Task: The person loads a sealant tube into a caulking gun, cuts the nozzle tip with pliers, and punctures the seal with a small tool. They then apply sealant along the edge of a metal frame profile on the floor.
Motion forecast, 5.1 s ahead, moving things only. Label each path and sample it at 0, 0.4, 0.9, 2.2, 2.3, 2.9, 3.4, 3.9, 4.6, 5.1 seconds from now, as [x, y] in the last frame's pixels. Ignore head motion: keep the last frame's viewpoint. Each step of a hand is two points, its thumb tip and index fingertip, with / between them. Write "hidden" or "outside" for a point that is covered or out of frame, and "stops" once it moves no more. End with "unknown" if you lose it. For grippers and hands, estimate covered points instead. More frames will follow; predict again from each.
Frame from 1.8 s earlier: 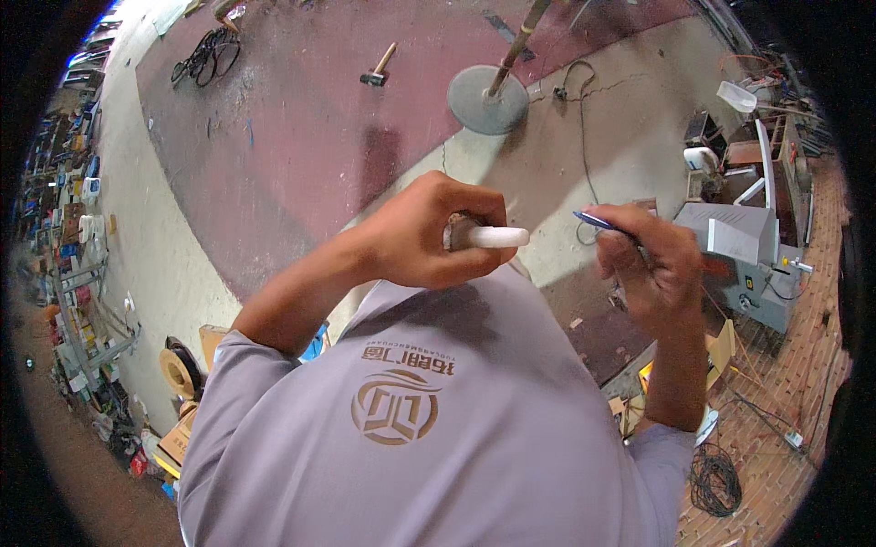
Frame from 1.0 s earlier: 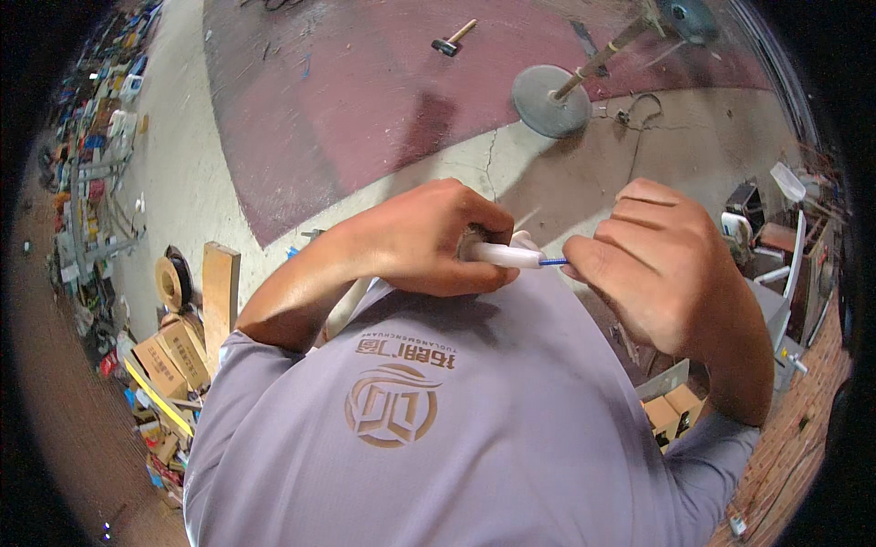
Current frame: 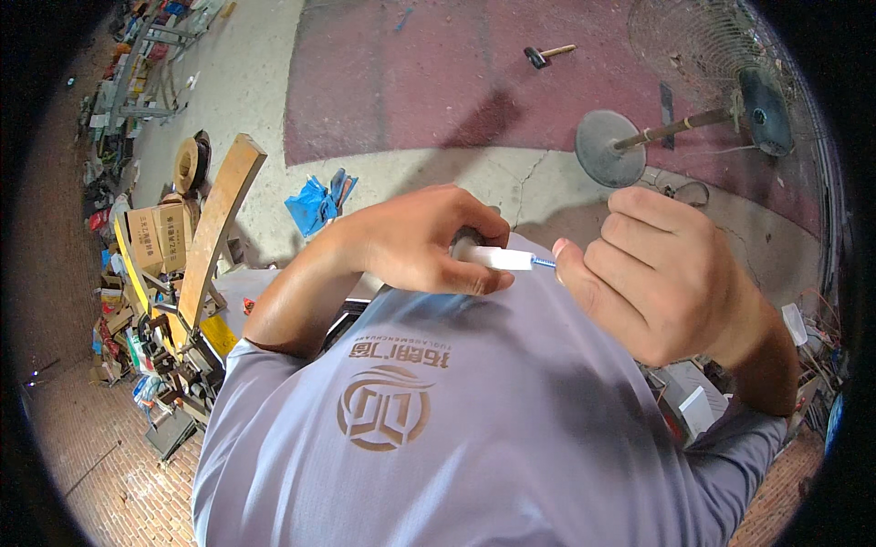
caulking gun with blue-and-white sealant tube: [468, 252] [485, 258] [485, 274] [478, 244] [483, 250] [488, 234] [487, 234] [497, 242] [500, 247] [494, 250]
small thin blue tool: [550, 264] [563, 274] [565, 293] [567, 279] [571, 283] [570, 308] [564, 265] [566, 274] [571, 282] [578, 293]
left hand: [503, 289]/[488, 274] [510, 299]/[499, 283] [503, 318]/[494, 297] [515, 306]/[503, 275] [521, 305]/[510, 275] [517, 278]/[491, 249] [506, 269]/[492, 251] [509, 274]/[503, 254] [505, 277]/[503, 258] [498, 279]/[504, 260]
right hand: [594, 271]/[580, 249] [596, 277]/[584, 263] [583, 303]/[567, 296] [587, 293]/[581, 292] [590, 298]/[585, 293] [592, 305]/[582, 301] [582, 280]/[579, 276] [576, 288]/[570, 294] [581, 291]/[561, 298] [590, 308]/[570, 313]

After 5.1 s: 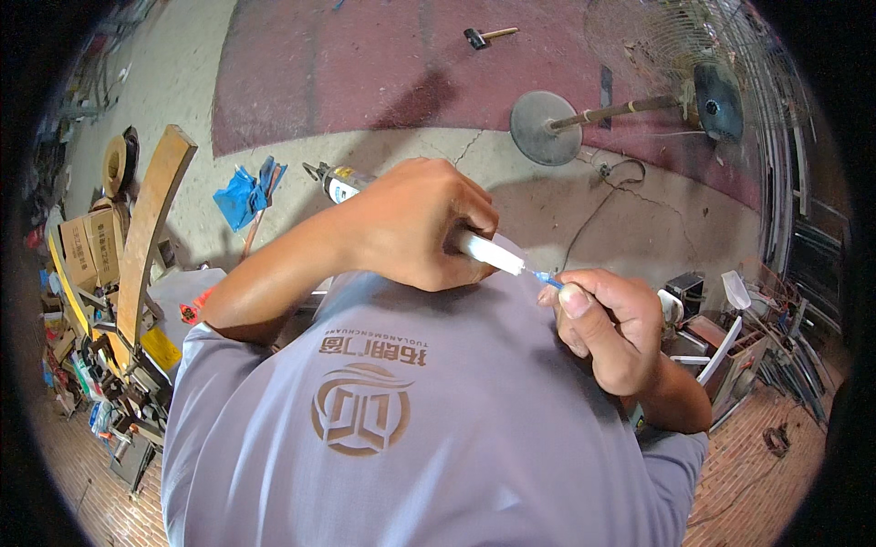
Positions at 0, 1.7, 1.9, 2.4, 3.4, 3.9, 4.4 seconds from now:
caulking gun with blue-and-white sealant tube: [457, 239] [457, 225] [459, 225] [469, 227] [373, 257] [372, 254] [378, 247]
small thin blue tool: [553, 282] [540, 260] [545, 259] [552, 247] [536, 254] [532, 251] [535, 258]
left hand: [463, 269]/[469, 249] [465, 259]/[463, 238] [467, 257]/[464, 236] [497, 269]/[465, 249] [485, 302]/[436, 302] [475, 310]/[428, 297] [467, 319]/[431, 300]
right hand: [568, 297]/[544, 301] [542, 271]/[527, 268] [544, 271]/[540, 256] [601, 277]/[587, 240] [568, 265]/[556, 246] [545, 257]/[526, 251] [543, 264]/[539, 272]

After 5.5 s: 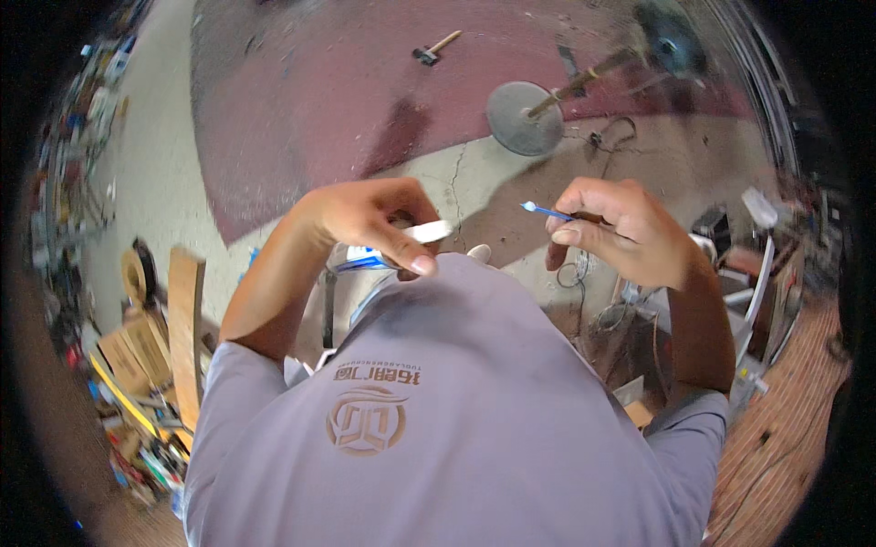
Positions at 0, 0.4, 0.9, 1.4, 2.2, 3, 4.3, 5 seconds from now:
caulking gun with blue-and-white sealant tube: [364, 257] [421, 206] [547, 226] [555, 252] [312, 77] outside outside hidden
small thin blue tool: [556, 215] [569, 263] [522, 405] [542, 397] hidden hidden hidden hidden
left hand: [428, 280]/[403, 269] [448, 189]/[446, 183] [583, 221]/[569, 215] [601, 222]/[575, 217] [161, 54]/[179, 50] unknown
right hand: [557, 229]/[555, 232] [563, 264]/[551, 271] [526, 396]/[516, 392] [544, 385]/[533, 387] [473, 149]/[409, 162] outside outside outside

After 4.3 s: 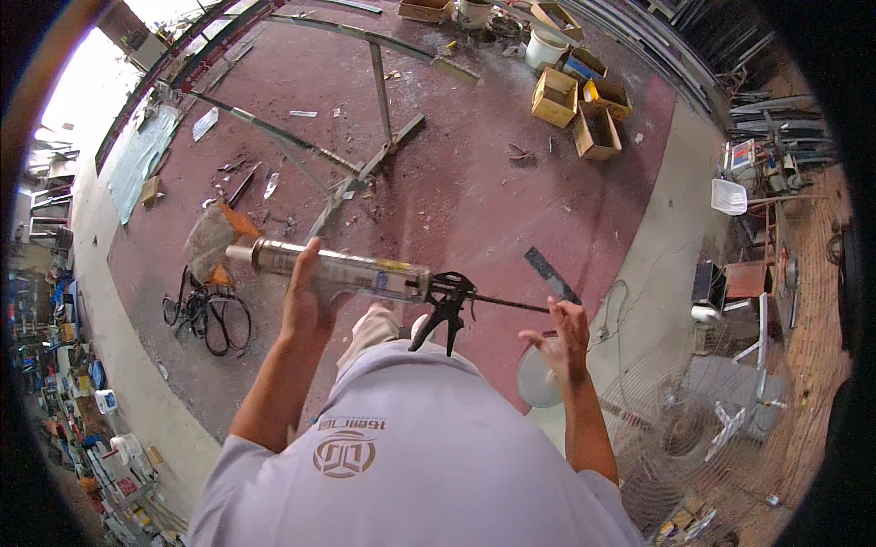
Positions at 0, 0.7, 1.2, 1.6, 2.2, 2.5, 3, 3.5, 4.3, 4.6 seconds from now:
caulking gun with blue-and-white sealant tube: [376, 278] [562, 90] [547, 14] outside outside outside outside outside outside outside
left hand: [311, 244]/[328, 248] [549, 36]/[548, 54] outside/[527, 9] outside outside outside outside outside stops
right hand: [529, 329]/[550, 299] [662, 189]/[644, 204] [613, 62]/[595, 63] [538, 14]/[530, 13] outside outside outside outside outside outside

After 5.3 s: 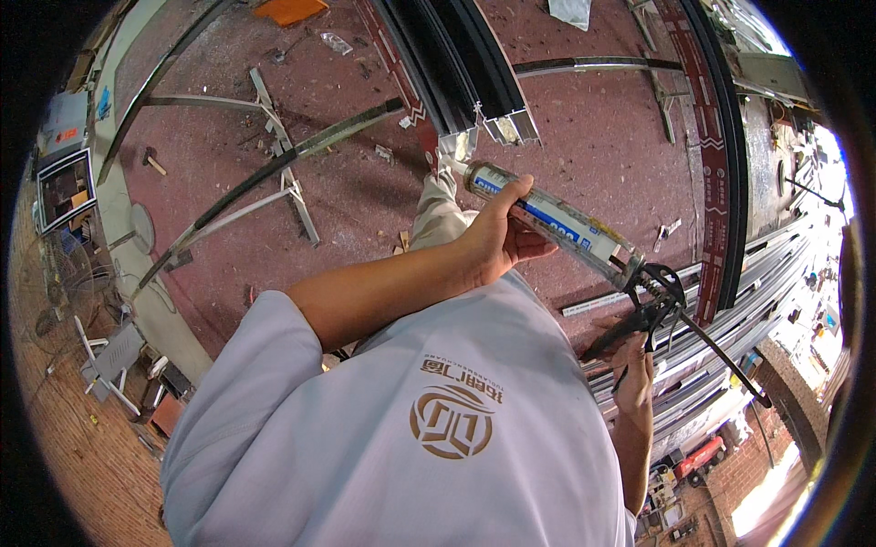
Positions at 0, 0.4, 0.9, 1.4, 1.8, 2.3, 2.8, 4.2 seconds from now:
caulking gun with blue-and-white sealant tube: [576, 234] [576, 239] [589, 230] [588, 231] [585, 235] [576, 240] [563, 269] [531, 273]
left hand: [526, 176]/[546, 208] [527, 181]/[546, 212] [547, 170]/[559, 200] [546, 173]/[561, 201] [543, 176]/[559, 205] [532, 183]/[549, 211] [560, 200]/[555, 231] [543, 210]/[532, 239]
right hand: [641, 335]/[609, 335] [641, 342]/[615, 340] [647, 332]/[618, 324] [645, 330]/[614, 332] [640, 333]/[605, 340] [623, 336]/[597, 347] [563, 384]/[538, 352] [514, 385]/[490, 360]

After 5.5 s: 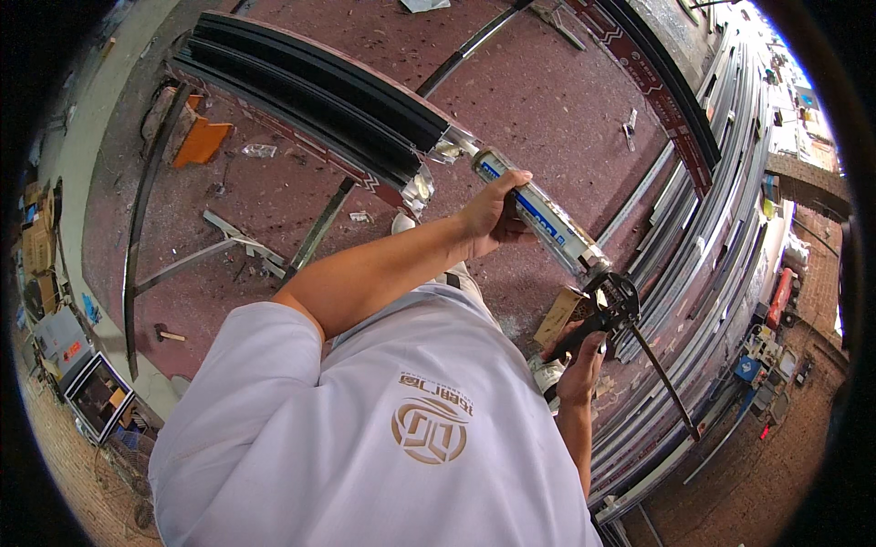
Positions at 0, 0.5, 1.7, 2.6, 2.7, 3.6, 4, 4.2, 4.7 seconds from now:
caulking gun with blue-and-white sealant tube: [557, 231] [557, 234] [556, 238] [583, 263] [586, 265] [668, 303] [713, 284] [728, 278] [741, 233]
left hand: [529, 173]/[535, 197] [530, 175]/[535, 200] [530, 177]/[535, 201] [562, 202]/[564, 238] [566, 204]/[568, 238] [684, 267]/[673, 273] [725, 253]/[713, 259] [737, 248]/[725, 258] [737, 205]/[730, 219]
right hand: [601, 339]/[571, 328] [596, 341]/[570, 324] [613, 351]/[574, 318] [609, 360]/[596, 337] [611, 359]/[597, 337] [653, 365]/[643, 343] [708, 351]/[687, 324] [728, 344]/[705, 326] [757, 279]/[740, 282]

